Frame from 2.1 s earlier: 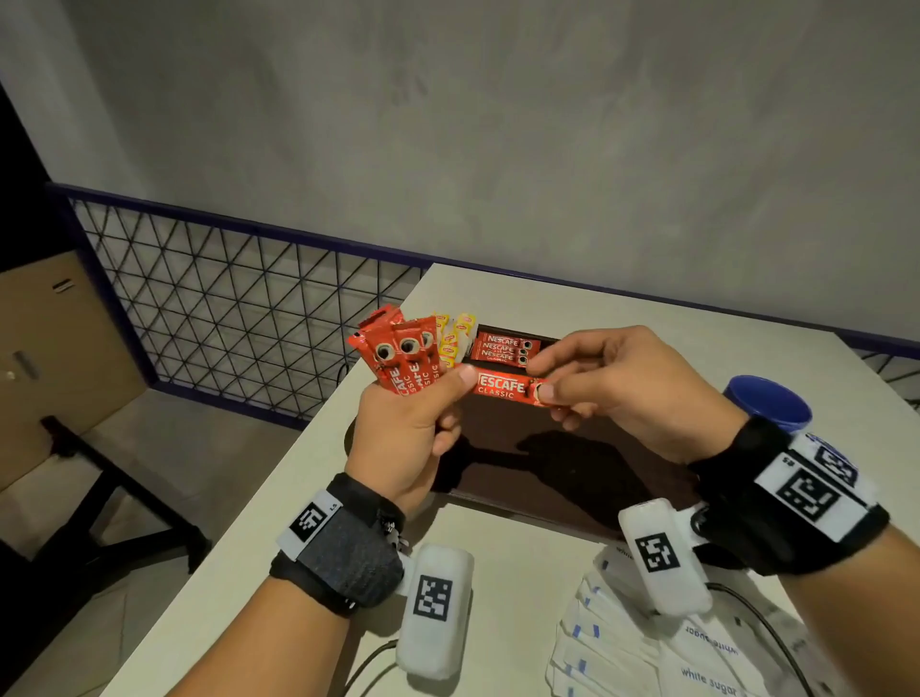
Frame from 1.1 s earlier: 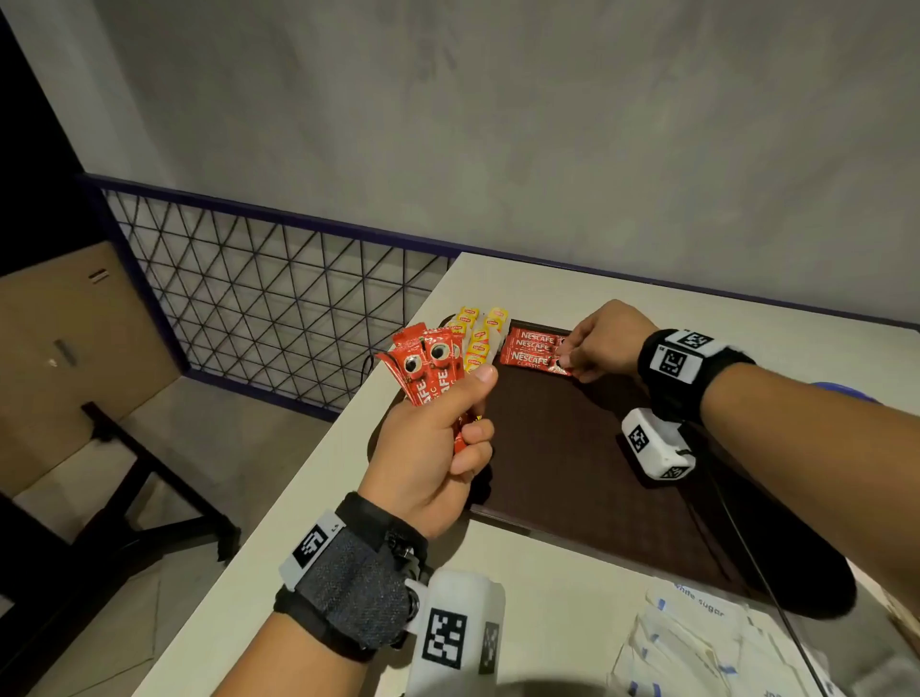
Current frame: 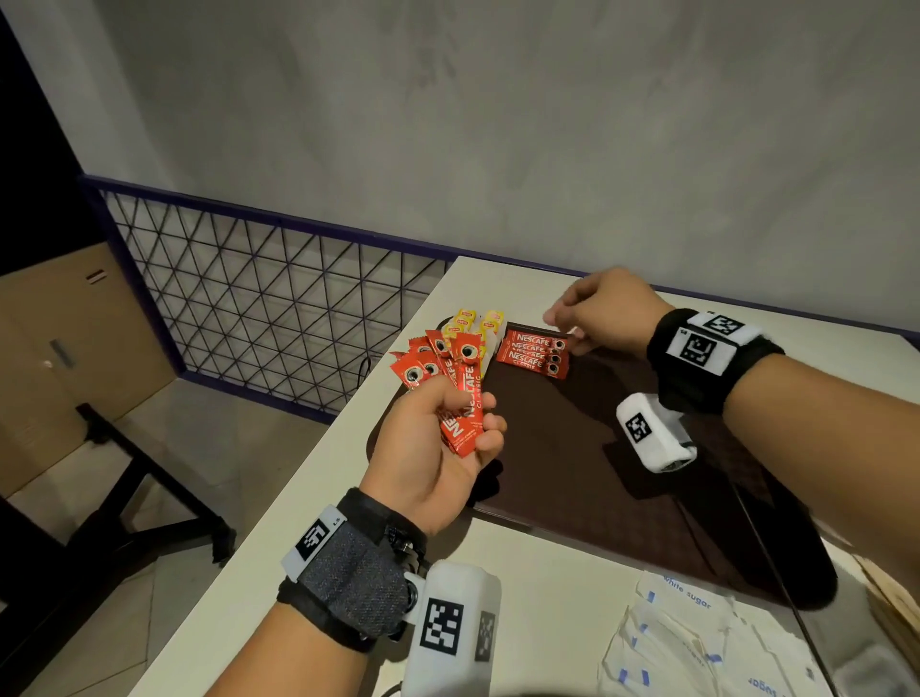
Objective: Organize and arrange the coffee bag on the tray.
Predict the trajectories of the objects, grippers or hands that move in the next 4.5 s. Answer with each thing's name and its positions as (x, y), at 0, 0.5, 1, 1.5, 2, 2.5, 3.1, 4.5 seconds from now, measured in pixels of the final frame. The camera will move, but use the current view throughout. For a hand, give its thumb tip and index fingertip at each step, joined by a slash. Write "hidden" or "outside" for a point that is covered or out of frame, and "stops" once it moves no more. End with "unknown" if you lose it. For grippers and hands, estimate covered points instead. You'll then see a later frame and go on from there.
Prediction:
bunch of red Nescafe sachets: (444, 374) (449, 364) (429, 368) (432, 371) (433, 372) (437, 371) (487, 388) (449, 375)
red Nescafe sachet: hidden (535, 392) (552, 376) (523, 365) (526, 367) (526, 371) hidden (538, 377)
red Nescafe sachet: hidden hidden hidden hidden hidden hidden (543, 423) (561, 307)
left hand: (474, 401)/(483, 383) (505, 380)/(506, 371) (470, 363)/(479, 369) (477, 370)/(481, 372) (483, 370)/(484, 374) (480, 382)/(480, 380) (533, 413)/(535, 396) (497, 384)/(492, 380)
right hand: (548, 318)/(557, 322) (566, 381)/(564, 366) (593, 381)/(585, 370) (547, 379)/(546, 369) (549, 378)/(551, 368) (549, 367)/(557, 357) (568, 373)/(565, 356) (611, 326)/(612, 300)

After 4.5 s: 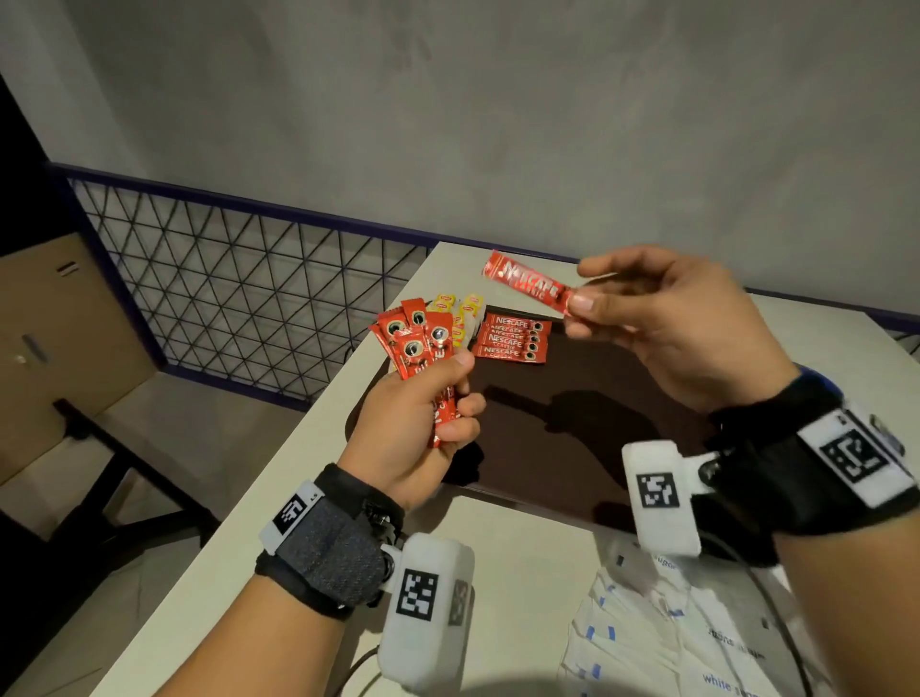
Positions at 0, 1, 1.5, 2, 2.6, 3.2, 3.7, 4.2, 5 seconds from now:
bunch of red Nescafe sachets: (423, 354) (411, 351) (415, 348) (416, 349) (438, 353) (417, 350) (391, 349) (397, 350) (411, 349)
red Nescafe sachet: (530, 283) (505, 358) (505, 356) (502, 353) (505, 353) (505, 353) hidden hidden hidden
red Nescafe sachet: hidden hidden hidden hidden hidden (510, 378) (507, 341) (494, 357) (496, 362)
left hand: (470, 361)/(466, 358) (464, 360)/(463, 349) (466, 360)/(465, 349) (467, 359)/(465, 352) (473, 374)/(490, 368) (473, 357)/(474, 351) (442, 348)/(446, 359) (454, 356)/(451, 350) (448, 376)/(459, 358)
right hand: (578, 301)/(580, 276) (530, 363)/(531, 359) (535, 358)/(530, 358) (523, 356)/(534, 351) (496, 299)/(501, 306) (542, 395)/(540, 372) (543, 344)/(546, 340) (516, 364)/(521, 357) (517, 334)/(523, 336)

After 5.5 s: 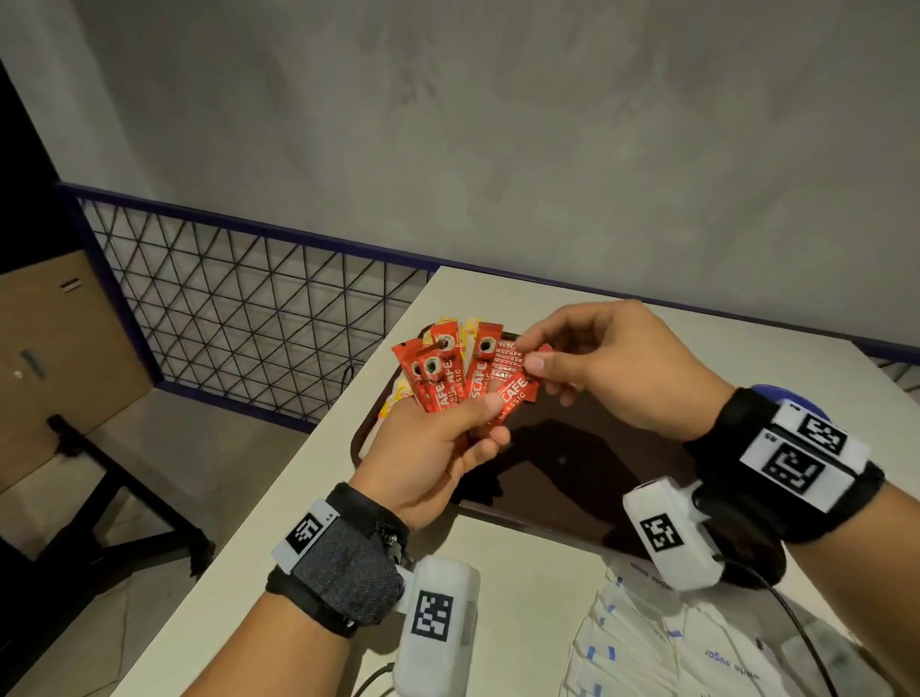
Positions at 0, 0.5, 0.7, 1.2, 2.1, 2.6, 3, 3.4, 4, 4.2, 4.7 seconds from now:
bunch of red Nescafe sachets: (443, 377) (391, 366) (398, 367) (402, 369) (406, 367) (407, 368) (436, 380) (445, 373) (400, 365) (385, 365) (387, 367)
red Nescafe sachet: (513, 391) (520, 378) (511, 381) (497, 391) (495, 394) (494, 396) (494, 396) hidden hidden hidden hidden
red Nescafe sachet: hidden hidden hidden hidden (466, 464) (517, 383) (531, 363) (534, 353) (491, 384) (506, 378) (496, 402)
left hand: (494, 397)/(497, 387) (434, 365)/(444, 371) (444, 366)/(454, 374) (450, 365)/(458, 373) (446, 388)/(448, 370) (451, 378)/(456, 372) (467, 379)/(479, 406) (484, 381)/(500, 392) (452, 364)/(451, 384) (435, 359)/(433, 387) (436, 360)/(429, 391)
right hand: (527, 359)/(522, 349) (545, 387)/(545, 380) (533, 389)/(534, 381) (515, 400)/(520, 392) (464, 382)/(489, 399) (517, 427)/(525, 400) (517, 402)/(513, 380) (508, 378)/(501, 373) (523, 387)/(514, 379) (536, 383)/(534, 378) (521, 412)/(523, 401)

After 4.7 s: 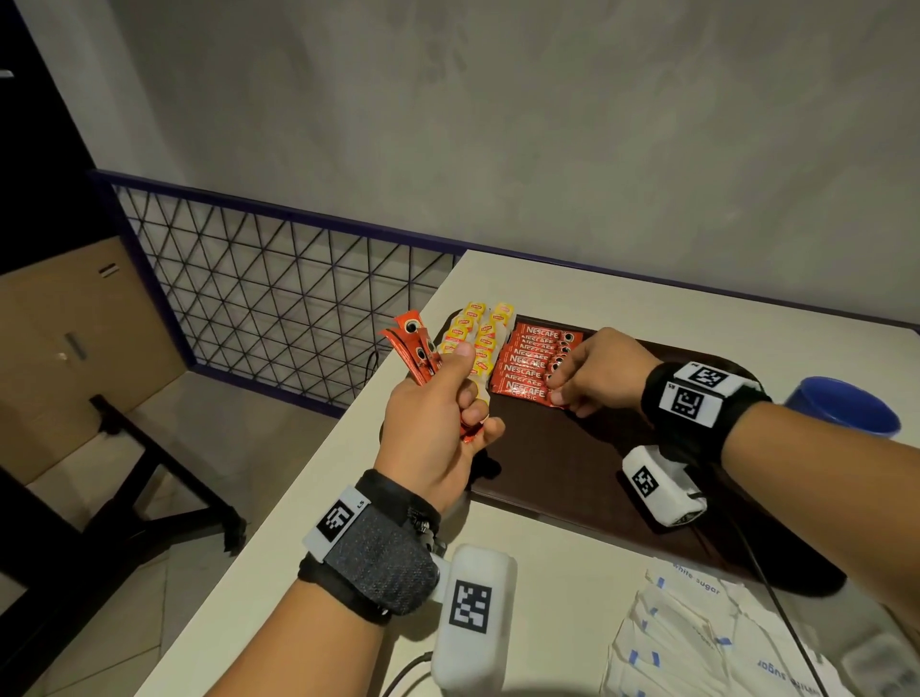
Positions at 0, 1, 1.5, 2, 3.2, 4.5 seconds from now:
bunch of red Nescafe sachets: (418, 354) (430, 360) (427, 358) (431, 357) (432, 358) (471, 363)
left hand: (469, 347)/(462, 379) (469, 387)/(464, 368) (468, 383)/(463, 368) (469, 384)/(469, 364) (470, 384)/(471, 360) (500, 392)/(524, 377)
right hand: (554, 401)/(556, 391) (556, 411)/(566, 399) (539, 411)/(564, 400) (531, 411)/(554, 389) (534, 405)/(540, 378) (553, 338)/(555, 337)

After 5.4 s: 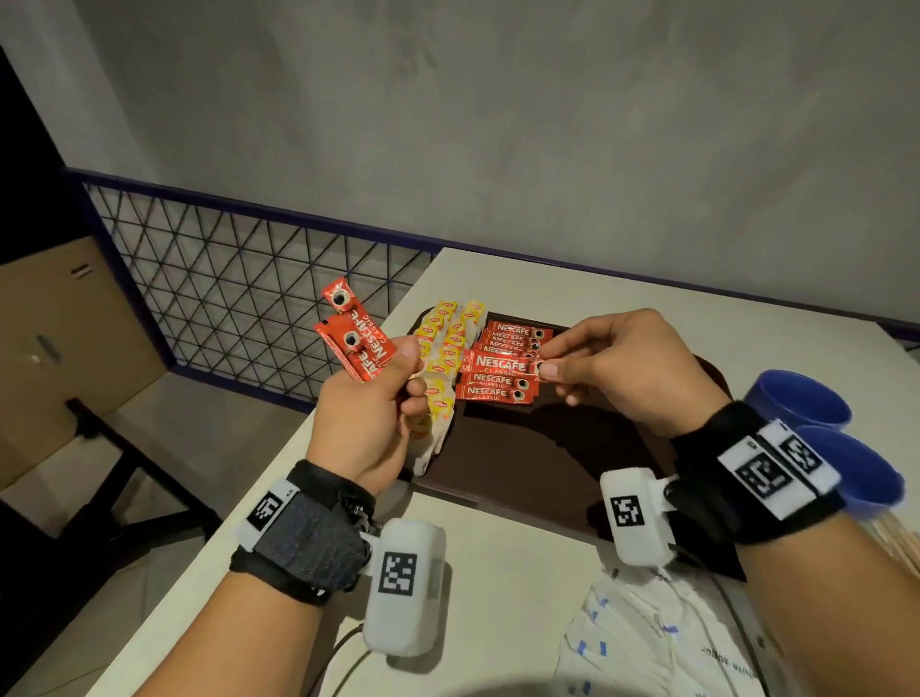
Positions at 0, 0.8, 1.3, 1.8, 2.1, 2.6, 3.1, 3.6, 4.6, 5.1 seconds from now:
bunch of red Nescafe sachets: (359, 342) (386, 351) (387, 352) (388, 349) (388, 348) (389, 350) (390, 349) (391, 349) (392, 350) (428, 362)
red Nescafe sachet: (503, 365) (487, 404) (488, 404) (484, 397) (480, 393) (486, 400) stops
left hand: (415, 344)/(416, 351) (425, 354)/(439, 368) (425, 353)/(439, 369) (426, 353)/(439, 369) (427, 353)/(440, 368) (427, 352)/(440, 370) (428, 352)/(440, 369) (432, 352)/(441, 369) (432, 354)/(441, 368) (450, 389)/(482, 371)
right hand: (545, 370)/(548, 360) (522, 413)/(525, 401) (502, 398)/(514, 382) (484, 408)/(495, 388) (482, 402)/(499, 382) (492, 393)/(488, 380) (525, 377)/(540, 378) (532, 366)/(543, 370) (519, 353)/(525, 357) (490, 310)/(489, 322)

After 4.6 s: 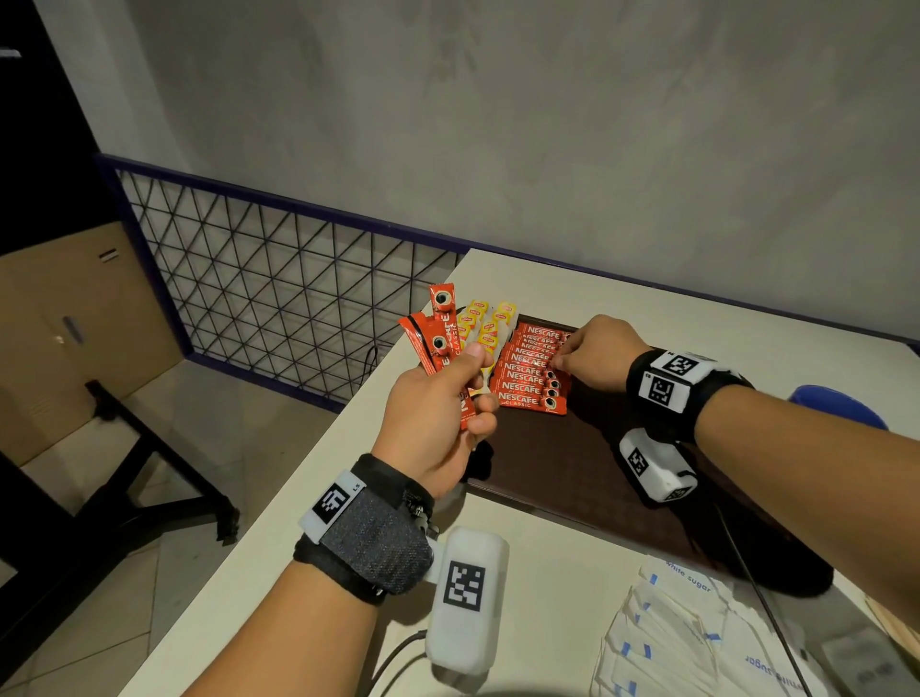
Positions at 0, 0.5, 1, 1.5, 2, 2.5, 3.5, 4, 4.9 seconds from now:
bunch of red Nescafe sachets: (440, 345) (474, 358) (460, 350) (446, 349) (426, 342) stops
red Nescafe sachet: hidden hidden (543, 367) (531, 380) (529, 404) (522, 414) (523, 431) (527, 419) (524, 405)
left hand: (479, 351)/(488, 365) (496, 386)/(526, 370) (492, 376)/(505, 368) (490, 360)/(489, 368) (475, 355)/(459, 364) (477, 357)/(464, 365) (479, 364)/(465, 366) stops
right hand: (553, 355)/(557, 360) (535, 311)/(531, 322) (573, 358)/(573, 350) (562, 380)/(564, 371) (553, 399)/(554, 397) (543, 409)/(552, 404) (543, 440)/(545, 430) (543, 440)/(545, 420) (535, 416)/(541, 397)

